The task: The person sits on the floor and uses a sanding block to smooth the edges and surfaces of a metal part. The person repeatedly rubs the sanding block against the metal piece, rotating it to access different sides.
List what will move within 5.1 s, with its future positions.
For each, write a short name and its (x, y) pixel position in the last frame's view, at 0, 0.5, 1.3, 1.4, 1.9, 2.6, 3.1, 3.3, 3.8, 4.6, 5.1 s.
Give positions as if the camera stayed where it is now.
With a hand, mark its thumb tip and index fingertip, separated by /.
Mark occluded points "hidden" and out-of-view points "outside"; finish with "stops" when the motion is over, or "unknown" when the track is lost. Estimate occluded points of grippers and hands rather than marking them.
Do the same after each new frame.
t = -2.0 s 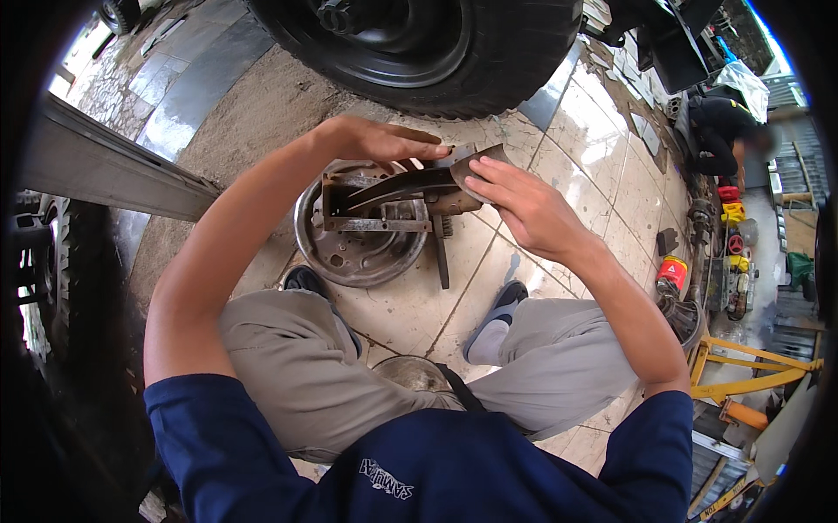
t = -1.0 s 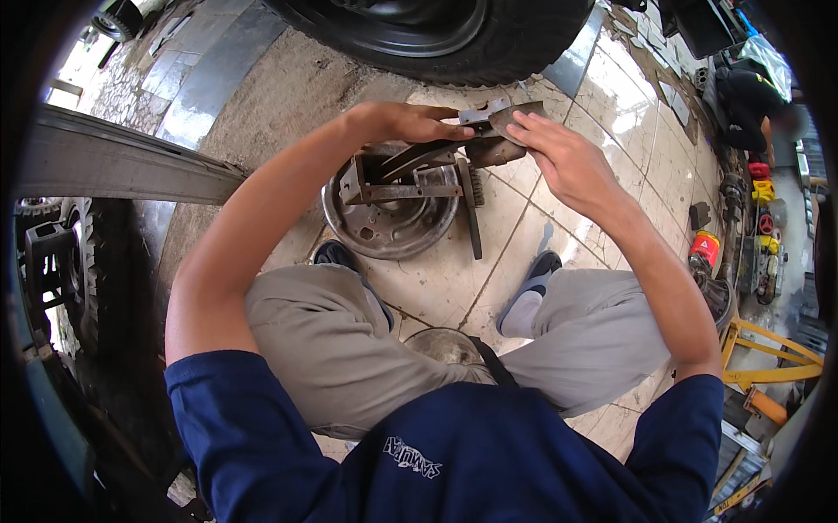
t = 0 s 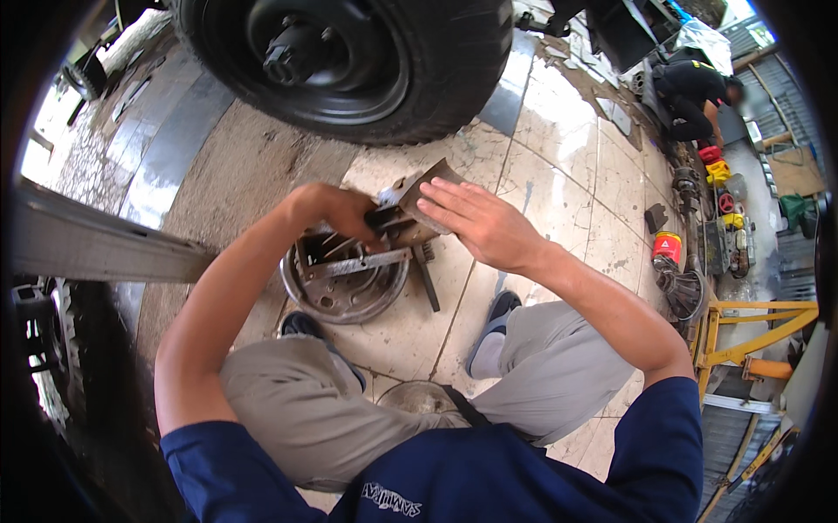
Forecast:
flat gray-brown sanding block: (433, 195) (430, 196) (427, 182) (425, 180) (424, 186) (439, 197) (446, 187) (436, 225) (435, 240) (434, 191) (445, 177)
left hand: (383, 258)/(375, 231) (375, 260)/(373, 237) (395, 202)/(400, 187) (393, 203)/(399, 188) (389, 204)/(393, 188) (398, 207)/(371, 204) (402, 200)/(384, 220) (395, 228)/(382, 234) (388, 252)/(373, 236) (400, 228)/(376, 224) (390, 228)/(381, 216)
right hand: (460, 220)/(425, 198) (455, 230)/(418, 214) (449, 208)/(426, 179) (447, 208)/(424, 180) (454, 214)/(422, 186) (460, 233)/(418, 221) (459, 228)/(421, 224) (461, 245)/(417, 248) (459, 258)/(419, 262) (450, 224)/(425, 209) (454, 213)/(428, 194)

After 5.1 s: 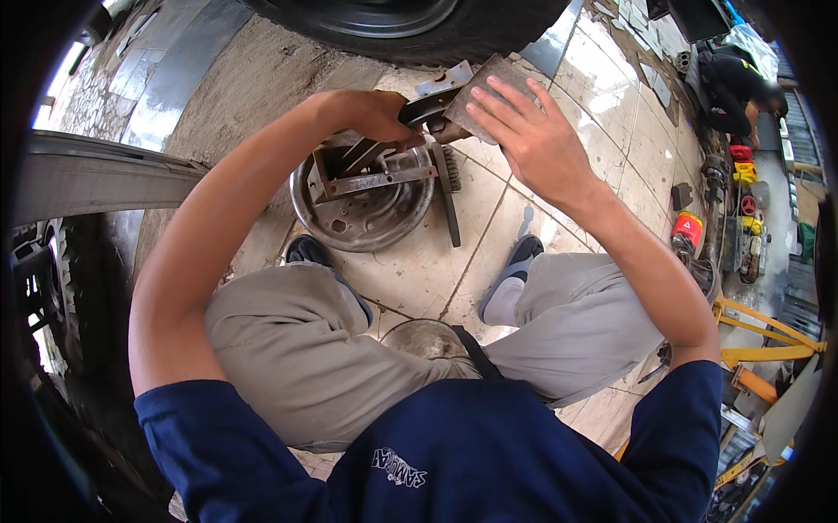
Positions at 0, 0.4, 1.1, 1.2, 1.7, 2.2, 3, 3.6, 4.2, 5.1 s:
rusty metal bracket assembly: (395, 144) (392, 143) (402, 162) (401, 165) (399, 166) (395, 171) (395, 170) (386, 163) (385, 173) (392, 168)
flat gray-brown sanding block: (490, 99) (479, 106) (506, 94) (498, 103) (482, 125) (471, 144) (476, 129) (465, 130) (459, 141) (459, 124)
left hand: (419, 150)/(408, 137) (418, 152)/(409, 137) (393, 184)/(397, 161) (387, 192)/(394, 169) (382, 202)/(386, 173) (375, 203)/(377, 174) (372, 204)/(388, 158) (383, 184)/(397, 145) (393, 176)/(416, 121) (403, 195)/(400, 107)
right hand: (495, 141)/(469, 116) (493, 146)/(464, 120) (535, 126)/(497, 95) (532, 137)/(486, 104) (492, 174)/(455, 150) (486, 189)/(446, 173) (481, 187)/(445, 171) (469, 177)/(437, 163) (467, 169)/(431, 148) (464, 156)/(431, 141)

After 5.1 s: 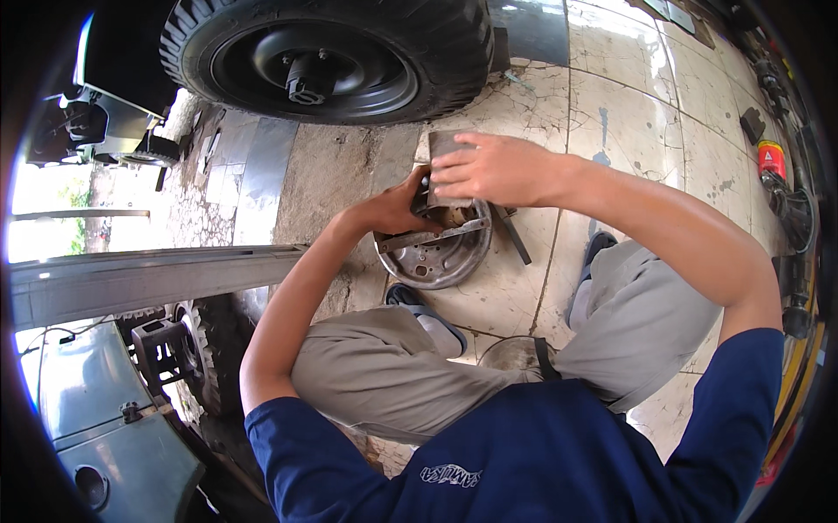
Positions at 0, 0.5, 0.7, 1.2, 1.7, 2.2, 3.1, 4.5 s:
flat gray-brown sanding block: (453, 167) (463, 162) (463, 175) (468, 163) (469, 157) (466, 150) (451, 155) (460, 161)
left hand: (441, 236)/(425, 164) (445, 234)/(433, 164) (442, 233)/(434, 163) (445, 231)/(437, 163) (449, 232)/(441, 166) (445, 236)/(438, 168) (442, 237)/(434, 171) (440, 240)/(428, 207)
right hand: (466, 192)/(438, 189) (478, 193)/(447, 194) (480, 192)/(449, 192) (484, 192)/(455, 192) (492, 187)/(459, 193) (487, 183)/(452, 182) (487, 171)/(446, 154) (478, 159)/(441, 163)

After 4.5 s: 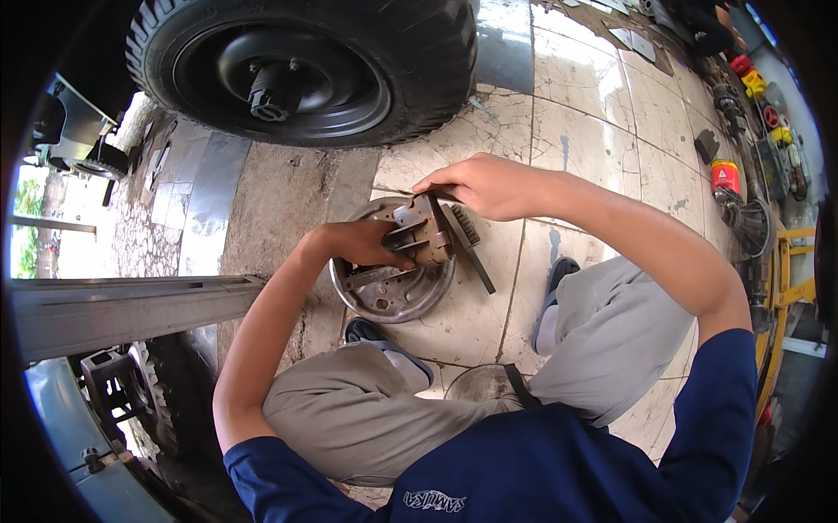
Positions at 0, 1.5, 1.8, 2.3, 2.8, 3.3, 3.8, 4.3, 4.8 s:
flat gray-brown sanding block: (439, 191) (426, 201) (429, 207) (430, 208) (429, 204) (416, 199) (413, 187) (413, 189) (435, 190)
left hand: (411, 273)/(392, 237) (422, 270)/(417, 239) (420, 276)/(413, 243) (416, 280)/(409, 247) (418, 281)/(410, 243) (407, 280)/(395, 242) (404, 260)/(389, 224) (408, 247)/(396, 208) (411, 247)/(397, 210)
right hand: (459, 189)/(417, 192) (456, 184)/(422, 196) (458, 192)/(426, 199) (456, 193)/(428, 199) (452, 194)/(426, 199) (446, 192)/(410, 201) (444, 190)/(409, 196) (443, 196)/(409, 199) (456, 219)/(424, 225)

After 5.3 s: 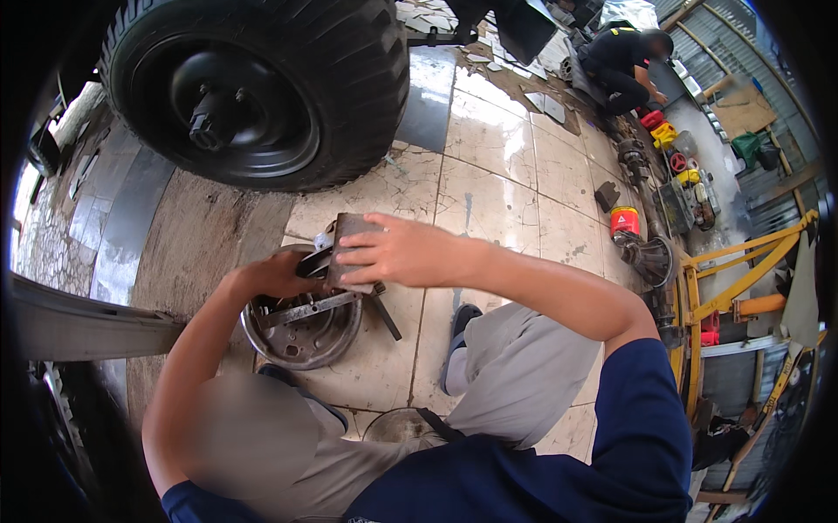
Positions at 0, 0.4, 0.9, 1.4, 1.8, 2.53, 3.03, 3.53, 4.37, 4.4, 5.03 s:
flat gray-brown sanding block: (356, 251) (365, 226) (363, 237) (359, 266) (358, 264) (358, 246) (357, 242) (358, 263) (351, 257) (350, 254) (344, 252)
right hand: (380, 265)/(342, 272) (390, 248)/(349, 259) (391, 257)/(353, 266) (390, 267)/(355, 282) (387, 273)/(353, 285) (386, 272)/(356, 280) (387, 262)/(356, 269) (386, 263)/(355, 272) (380, 265)/(351, 272) (381, 268)/(351, 276) (375, 264)/(337, 267)

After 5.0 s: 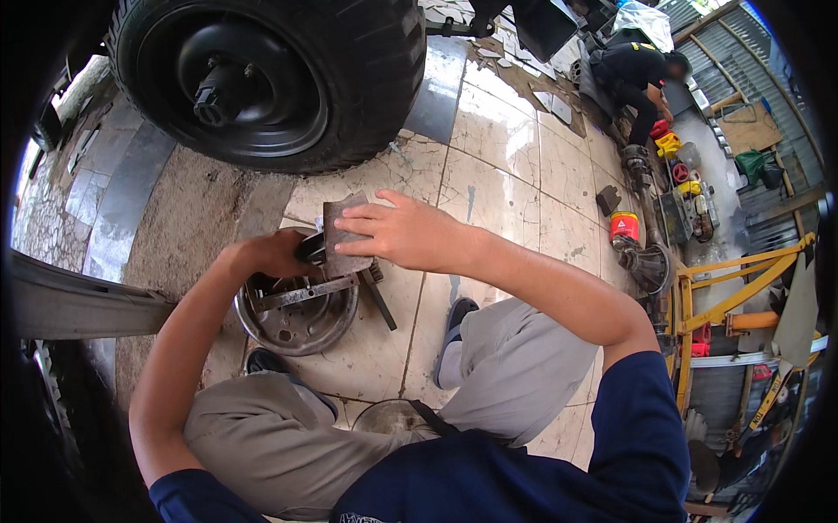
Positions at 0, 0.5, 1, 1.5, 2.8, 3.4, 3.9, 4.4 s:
right hand: (379, 250)/(340, 250) (382, 258)/(352, 254) (391, 259)/(358, 256) (389, 258)/(354, 254) (382, 251)/(353, 236) (386, 260)/(350, 245) (384, 266)/(351, 252) (381, 264)/(352, 251)

